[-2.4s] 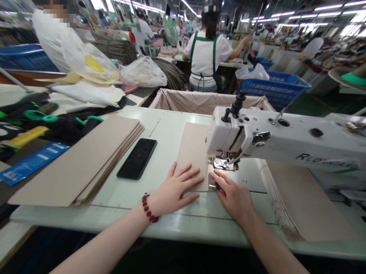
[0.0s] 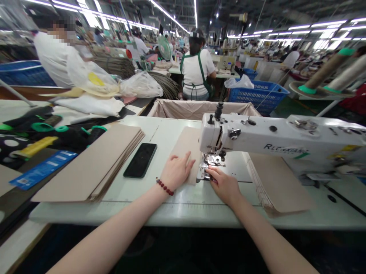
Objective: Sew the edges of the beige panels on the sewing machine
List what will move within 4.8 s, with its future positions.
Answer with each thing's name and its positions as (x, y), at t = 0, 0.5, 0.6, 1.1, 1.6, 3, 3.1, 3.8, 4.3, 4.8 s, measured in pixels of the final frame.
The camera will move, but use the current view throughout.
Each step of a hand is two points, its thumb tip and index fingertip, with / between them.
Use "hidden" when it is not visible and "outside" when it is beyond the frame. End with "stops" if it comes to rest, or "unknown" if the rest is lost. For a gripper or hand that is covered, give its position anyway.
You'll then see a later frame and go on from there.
beige panel: (186, 152) (168, 211) (178, 206) (181, 209) (180, 208) (99, 159) (100, 159) (96, 160) stops
beige panel: (277, 180) (277, 180) (277, 180) (277, 180) (277, 180) (277, 180) (277, 180) (201, 223) (188, 201) (188, 210)
red thread snips: (210, 179) (248, 215) (253, 222) (237, 229) (238, 225) (281, 213) (288, 218) (209, 268) (210, 194) (210, 189)
left hand: (194, 165)/(192, 154) (179, 206)/(194, 193) (188, 202)/(202, 192) (226, 230)/(228, 218) (231, 223)/(230, 226) (99, 148)/(89, 147) (99, 148)/(87, 145) (212, 222)/(222, 202) (196, 196)/(200, 177) (199, 192)/(202, 174)
right hand: (213, 179)/(206, 170) (241, 215)/(242, 218) (247, 224)/(246, 226) (240, 237)/(239, 237) (240, 232)/(238, 236) (285, 216)/(273, 198) (285, 215)/(277, 199) (195, 270)/(191, 263) (210, 194)/(203, 183) (211, 189)/(204, 179)

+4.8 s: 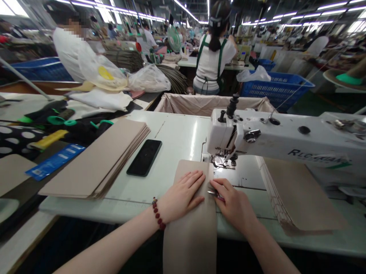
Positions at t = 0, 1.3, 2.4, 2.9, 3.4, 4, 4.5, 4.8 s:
beige panel: (192, 217) (190, 206) (192, 182) (193, 166) (194, 154) (197, 142) (197, 140) (197, 139)
left hand: (204, 198)/(208, 177) (203, 192)/(209, 170) (200, 183)/(207, 172) (199, 183)/(207, 171) (200, 183)/(207, 171) (200, 179)/(206, 164) (202, 179)/(205, 162) (201, 178)/(204, 161)
right hand: (218, 195)/(211, 183) (220, 193)/(210, 175) (220, 193)/(212, 177) stops

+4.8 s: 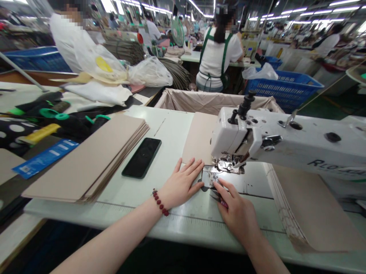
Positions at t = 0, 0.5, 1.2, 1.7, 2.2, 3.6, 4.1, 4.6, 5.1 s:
beige panel: (201, 140) (200, 141) (195, 153) (167, 224) (181, 226) (109, 177) (99, 154) (90, 156) (90, 156)
beige panel: (317, 207) (317, 207) (317, 207) (317, 207) (317, 207) (317, 207) (274, 219) (231, 230) (189, 242)
red thread snips: (221, 200) (220, 199) (219, 196) (260, 229) outside (303, 258) (262, 224) (234, 202) (214, 185)
left hand: (204, 184)/(207, 165) (204, 184)/(207, 164) (198, 174)/(199, 161) (186, 218)/(200, 200) (228, 242)/(233, 218) (101, 166)/(104, 160) (97, 136)/(84, 138) (180, 211)/(190, 186) (187, 222)/(187, 197)
right hand: (223, 200)/(215, 184) (222, 200)/(215, 184) (221, 199)/(215, 184) (250, 229)/(250, 229) outside (283, 253)/(279, 227) unknown

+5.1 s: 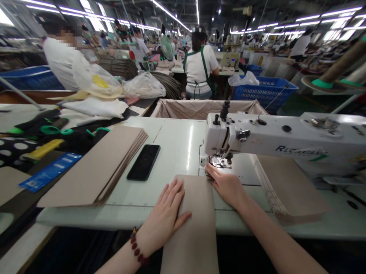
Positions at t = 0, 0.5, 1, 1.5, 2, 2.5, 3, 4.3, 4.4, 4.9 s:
beige panel: (192, 228) (195, 206) (194, 209) (194, 203) (193, 191) (194, 175) (195, 161) (195, 142) stops
red thread snips: (210, 179) (217, 183) stops
left hand: (189, 211)/(187, 191) (193, 188)/(200, 174) (193, 184)/(201, 174) (194, 183)/(201, 173) (194, 186)/(202, 176) (193, 185)/(202, 177) (193, 186)/(202, 178) (200, 175)/(206, 162) stops

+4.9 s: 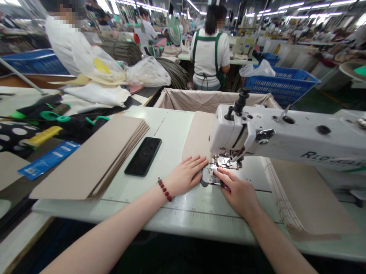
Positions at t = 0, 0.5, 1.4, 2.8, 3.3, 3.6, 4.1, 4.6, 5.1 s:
beige panel: (200, 139) (201, 141) (188, 221) (117, 206) (95, 157) (92, 157) stops
beige panel: (312, 196) (312, 196) (312, 196) (312, 196) (306, 188) (304, 184) (324, 176) (329, 216) (212, 243)
red thread snips: (223, 186) (222, 184) (262, 264) (283, 263) (329, 246) (359, 235) outside outside (302, 251)
left hand: (203, 175)/(210, 161) (204, 174)/(206, 156) (192, 211)/(208, 203) (116, 186)/(120, 175) (97, 138)/(85, 137) (122, 145)/(117, 136) (301, 231)/(312, 211) (310, 204)/(321, 196) (207, 216)/(202, 184)
right hand: (224, 185)/(215, 172) (224, 185)/(216, 172) (261, 267)/(258, 264) (276, 260)/(269, 237) unknown

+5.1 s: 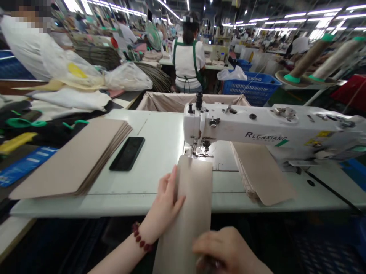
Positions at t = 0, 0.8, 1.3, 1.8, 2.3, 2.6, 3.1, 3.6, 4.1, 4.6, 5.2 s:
beige panel: (189, 213) (170, 200) (172, 197) (174, 195) (175, 188) (175, 178) (176, 164) (177, 151) (176, 140) (178, 133) (178, 133)
red thread snips: (246, 200) (196, 172) (196, 171) stops
left hand: (183, 193)/(178, 168) (176, 181)/(177, 164) (179, 179)/(185, 162) (180, 177)/(185, 160) (178, 176)/(184, 163) (178, 176)/(184, 163) (179, 176)/(185, 164) (179, 176)/(185, 164) (182, 177)/(188, 161) (185, 167)/(188, 152) (185, 166)/(188, 152)

